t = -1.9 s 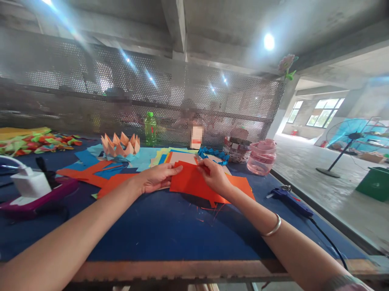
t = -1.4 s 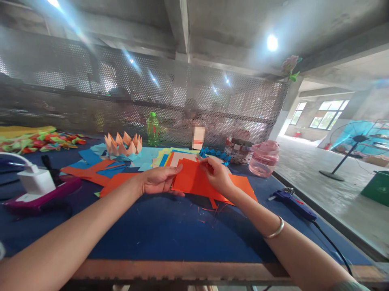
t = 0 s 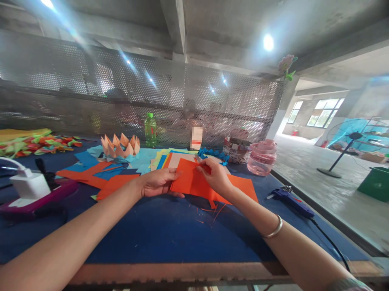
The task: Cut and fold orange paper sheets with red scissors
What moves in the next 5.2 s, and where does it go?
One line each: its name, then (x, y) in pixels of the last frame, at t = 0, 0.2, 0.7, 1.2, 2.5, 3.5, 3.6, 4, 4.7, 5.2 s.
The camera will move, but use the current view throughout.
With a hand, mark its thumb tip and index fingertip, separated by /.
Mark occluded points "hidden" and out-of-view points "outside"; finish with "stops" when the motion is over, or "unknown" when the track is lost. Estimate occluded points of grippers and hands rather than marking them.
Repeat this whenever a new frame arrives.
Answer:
left hand: (186, 175)/(191, 172) (187, 181)/(191, 175) (186, 173)/(189, 174) (185, 171)/(191, 170) (184, 173)/(190, 174) (188, 182)/(192, 179) (188, 183)/(193, 178) (190, 182)/(193, 179) (187, 181)/(187, 179) (188, 181)/(188, 178)
right hand: (198, 167)/(198, 167) (198, 167)/(198, 168) (198, 167)/(198, 168) (199, 167)/(198, 168) (199, 167)/(199, 169) (196, 170)/(196, 173) (195, 171)/(195, 173) (195, 170)/(194, 172) (199, 183)/(198, 188) (197, 186)/(199, 193)

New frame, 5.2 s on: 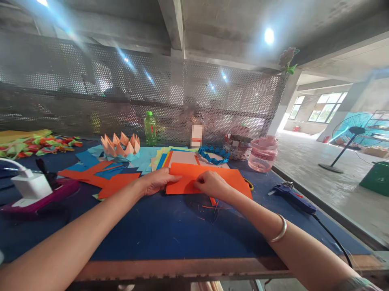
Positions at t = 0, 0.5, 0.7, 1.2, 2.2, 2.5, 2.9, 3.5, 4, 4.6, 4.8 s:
orange paper sheet: (191, 179) (192, 180) (192, 180) (192, 179) (194, 171) (190, 156) (188, 153) (191, 154) (189, 150) (182, 144) (180, 141)
red and yellow scissors: (250, 186) (250, 186) (250, 186) (250, 186) (250, 186) (250, 186) (250, 186) (234, 174) (247, 153) (220, 159) (199, 176)
left hand: (188, 178)/(188, 176) (187, 180)/(187, 177) (188, 180)/(187, 177) (188, 180)/(186, 177) (185, 171)/(184, 169) (177, 161)/(176, 158) (175, 157)/(174, 157) (175, 161)/(176, 157) (176, 157)/(173, 154) (170, 153)/(168, 152) (169, 151)/(168, 151)
right hand: (198, 183)/(200, 191) (199, 186)/(199, 193) (198, 186)/(198, 194) (197, 186)/(198, 194) (206, 169)/(205, 171) (231, 158)/(232, 163) (239, 174)/(238, 177) (232, 178)/(235, 177) (255, 157)/(250, 148) (225, 156)/(217, 158) (200, 182)/(200, 169)

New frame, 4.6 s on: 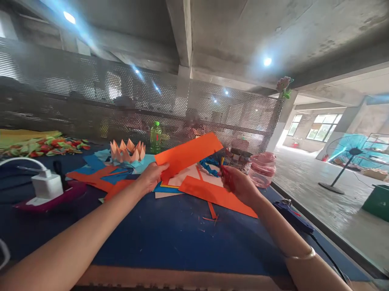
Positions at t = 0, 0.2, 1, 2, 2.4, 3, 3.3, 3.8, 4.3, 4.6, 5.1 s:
orange paper sheet: (187, 154) (186, 152) (200, 156) (200, 158) (196, 161) (188, 167) (188, 167) (188, 167) (189, 167) (189, 167) (190, 169)
red and yellow scissors: (224, 171) (205, 186) (208, 189) stops
left hand: (176, 163)/(174, 161) (176, 161)/(174, 160) (188, 165)/(189, 161) (188, 164)/(191, 161) (189, 165)/(192, 161) (188, 165)/(190, 163) (189, 165)/(191, 163) (188, 166)/(191, 163) (189, 165)/(191, 163) (189, 166)/(191, 163) (191, 169)/(193, 166)
right hand: (227, 169)/(220, 170) (203, 192)/(203, 179) (204, 186)/(202, 189) (205, 185)/(202, 190) (205, 186)/(202, 189) (205, 186)/(204, 191) (205, 186)/(204, 191) (203, 186)/(203, 193) (202, 186)/(204, 192) (204, 187)/(205, 193) (206, 187)/(205, 196)

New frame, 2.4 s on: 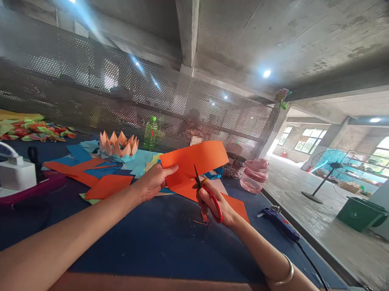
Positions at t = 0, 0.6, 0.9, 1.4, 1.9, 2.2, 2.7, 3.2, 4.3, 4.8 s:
orange paper sheet: (192, 162) (183, 168) (183, 167) (184, 167) (184, 167) (185, 167) (185, 170) (186, 172) (187, 173) (189, 175)
left hand: (185, 165)/(187, 162) (184, 166)/(186, 163) (185, 166)/(186, 164) (184, 166)/(186, 164) (184, 166)/(186, 164) (184, 166)/(187, 164) (186, 169)/(188, 167) (190, 172)/(190, 170) (190, 173)/(191, 172) (192, 174)/(193, 173)
right hand: (199, 189)/(195, 191) (200, 189)/(197, 194) (199, 189)/(197, 194) (198, 189)/(196, 196) (197, 189)/(197, 195) (199, 189)/(198, 196) (201, 189)/(198, 199) (200, 189)/(202, 203) (199, 188)/(198, 200) (199, 187)/(199, 203)

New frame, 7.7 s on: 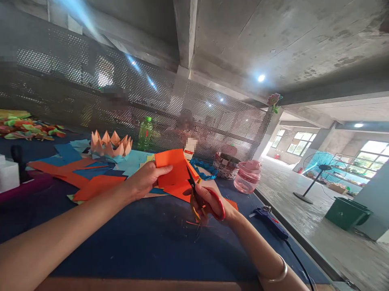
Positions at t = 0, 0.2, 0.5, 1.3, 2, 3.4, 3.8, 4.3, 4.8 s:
orange paper sheet: (174, 167) (173, 170) (171, 175) (174, 175) (180, 183) (182, 185) stops
red and yellow scissors: (199, 196) (208, 198) (210, 191) (201, 198) stops
right hand: (197, 184)/(189, 202) (212, 184)/(197, 204) (214, 174)/(198, 194) (203, 181)/(194, 207) (199, 182)/(196, 209) (198, 185)/(196, 203) (198, 184)/(196, 205) (198, 184)/(196, 204) (198, 184)/(197, 202)

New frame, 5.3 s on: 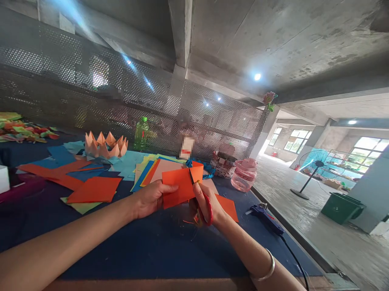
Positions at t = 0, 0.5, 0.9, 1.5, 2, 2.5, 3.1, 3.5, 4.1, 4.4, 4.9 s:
orange paper sheet: (179, 187) (180, 188) (181, 189) (180, 189) (180, 192) (176, 188) (173, 182) (174, 184) (174, 174) (160, 163) (157, 173)
orange paper offcut: hidden hidden hidden hidden (209, 181) (209, 181) (209, 181) (209, 181) (198, 180) (211, 175) (213, 182)
red and yellow scissors: (198, 195) (199, 196) (199, 195) (201, 195) (202, 193) (228, 179) (207, 192) (194, 206) stops
left hand: (184, 187)/(188, 180) (184, 189)/(188, 181) (185, 190)/(188, 181) (185, 189)/(188, 182) (185, 191)/(188, 187) (184, 188)/(185, 186) (179, 183)/(180, 177) (182, 186)/(181, 179) (175, 177)/(171, 178) (161, 168)/(158, 168) (160, 181)/(156, 176)
right hand: (195, 183)/(194, 202) (197, 180)/(195, 200) (194, 182)/(195, 198) (195, 181)/(195, 199) (198, 179)/(197, 202) (229, 161)/(221, 174) (199, 192)/(203, 191) (195, 186)/(193, 192) (200, 180)/(203, 185) (215, 174)/(217, 182) (219, 181)/(222, 187)

